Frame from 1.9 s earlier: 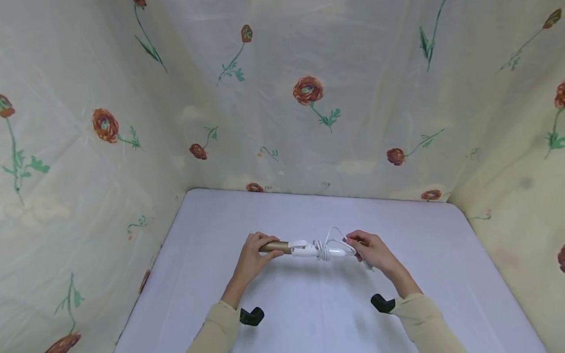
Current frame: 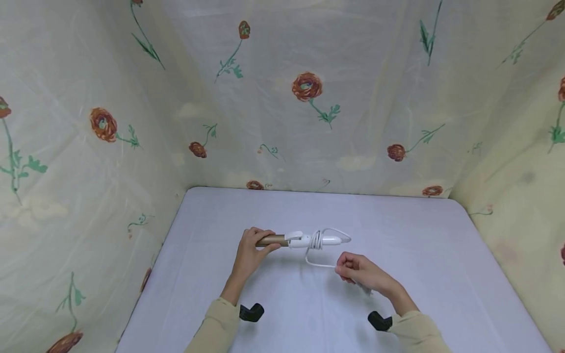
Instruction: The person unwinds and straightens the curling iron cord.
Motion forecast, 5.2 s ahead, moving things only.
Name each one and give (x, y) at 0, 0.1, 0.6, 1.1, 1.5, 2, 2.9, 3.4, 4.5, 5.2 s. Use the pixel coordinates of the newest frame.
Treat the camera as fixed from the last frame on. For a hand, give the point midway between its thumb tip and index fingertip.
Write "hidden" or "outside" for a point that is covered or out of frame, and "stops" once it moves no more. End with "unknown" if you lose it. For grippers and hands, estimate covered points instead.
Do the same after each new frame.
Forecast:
right hand: (343, 263) (342, 264) (342, 260) (345, 248) (351, 239) (353, 230) (356, 232) (356, 242) (342, 269) (343, 261)

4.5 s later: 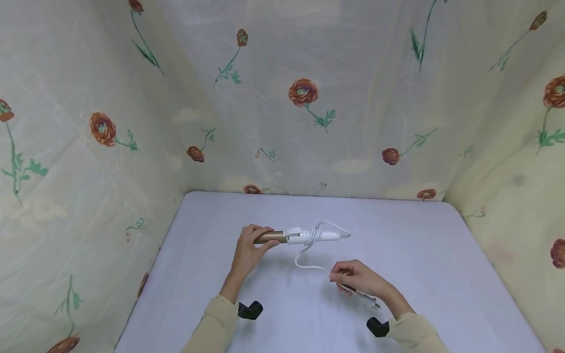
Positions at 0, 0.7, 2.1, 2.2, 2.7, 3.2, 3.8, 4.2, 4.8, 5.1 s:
white and gold curling iron with cord: (303, 236) (304, 239) (308, 255) (308, 255) (308, 252) (304, 242) (298, 231) (299, 231) (304, 232) (305, 233)
left hand: (288, 232) (288, 233) (292, 243) (292, 243) (291, 242) (288, 235) (284, 228) (285, 229) (289, 228) (290, 227)
right hand: (339, 271) (339, 263) (357, 218) (358, 215) (361, 206) (356, 224) (348, 270) (346, 299) (341, 303) (332, 258)

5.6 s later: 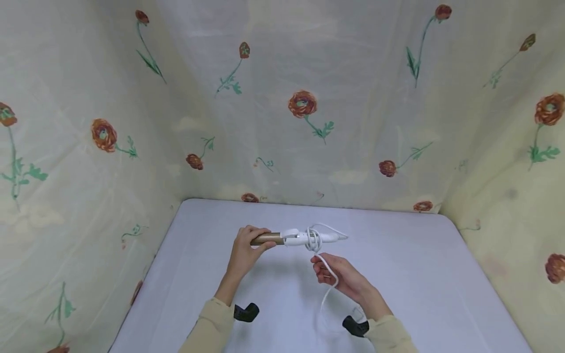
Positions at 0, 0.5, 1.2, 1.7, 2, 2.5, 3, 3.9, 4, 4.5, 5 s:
white and gold curling iron with cord: (299, 238) (301, 239) (298, 239) (298, 242) (298, 247) (299, 252) (299, 254) (299, 247) (299, 245) (297, 242) (294, 239)
right hand: (325, 253) (320, 261) (318, 260) (324, 253) (329, 251) (335, 243) (338, 239) (346, 240) (347, 240) (343, 245) (338, 260)

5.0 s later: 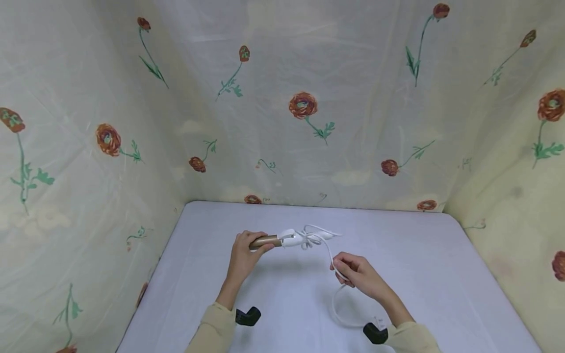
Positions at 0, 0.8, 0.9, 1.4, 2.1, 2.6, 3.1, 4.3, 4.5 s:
white and gold curling iron with cord: (297, 239) (297, 236) (297, 235) (297, 233) (300, 240) (303, 246) (307, 252) (303, 258) (303, 256)
left hand: (282, 235) (283, 232) (283, 232) (283, 230) (285, 235) (287, 238) (291, 243) (288, 247) (288, 247)
right hand: (340, 260) (334, 279) (333, 279) (329, 286) (328, 275) (334, 263) (341, 256) (351, 232) (352, 228)

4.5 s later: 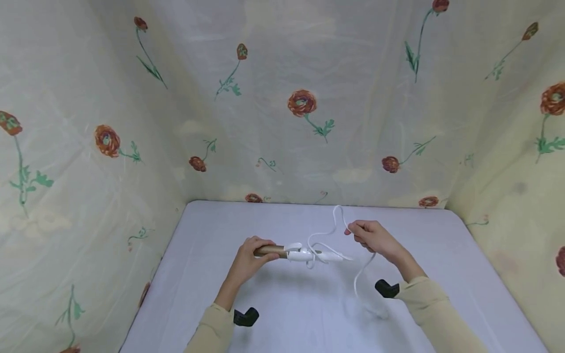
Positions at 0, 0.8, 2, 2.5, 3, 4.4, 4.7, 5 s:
white and gold curling iron with cord: (304, 255) (304, 250) (299, 237) stops
left hand: (288, 245) (288, 242) (284, 234) stops
right hand: (353, 226) (357, 233) (335, 313) (320, 321) (324, 293) (319, 263) (321, 257) (329, 250)

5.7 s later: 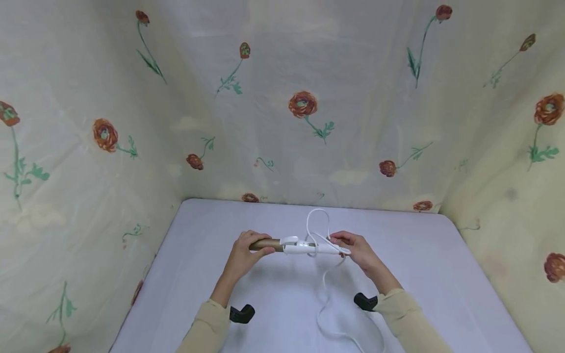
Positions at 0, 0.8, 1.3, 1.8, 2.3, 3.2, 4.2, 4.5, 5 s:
white and gold curling iron with cord: (300, 248) (300, 247) (299, 245) (297, 235) (296, 227) (299, 241) (298, 252) (298, 252) (296, 244)
left hand: (284, 239) (285, 238) (284, 237) (284, 229) (282, 223) (284, 233) (283, 243) (283, 243) (281, 238)
right hand: (338, 235) (341, 228) (340, 238) (333, 264) (326, 275) (337, 241) (340, 232) (341, 237) (344, 238)

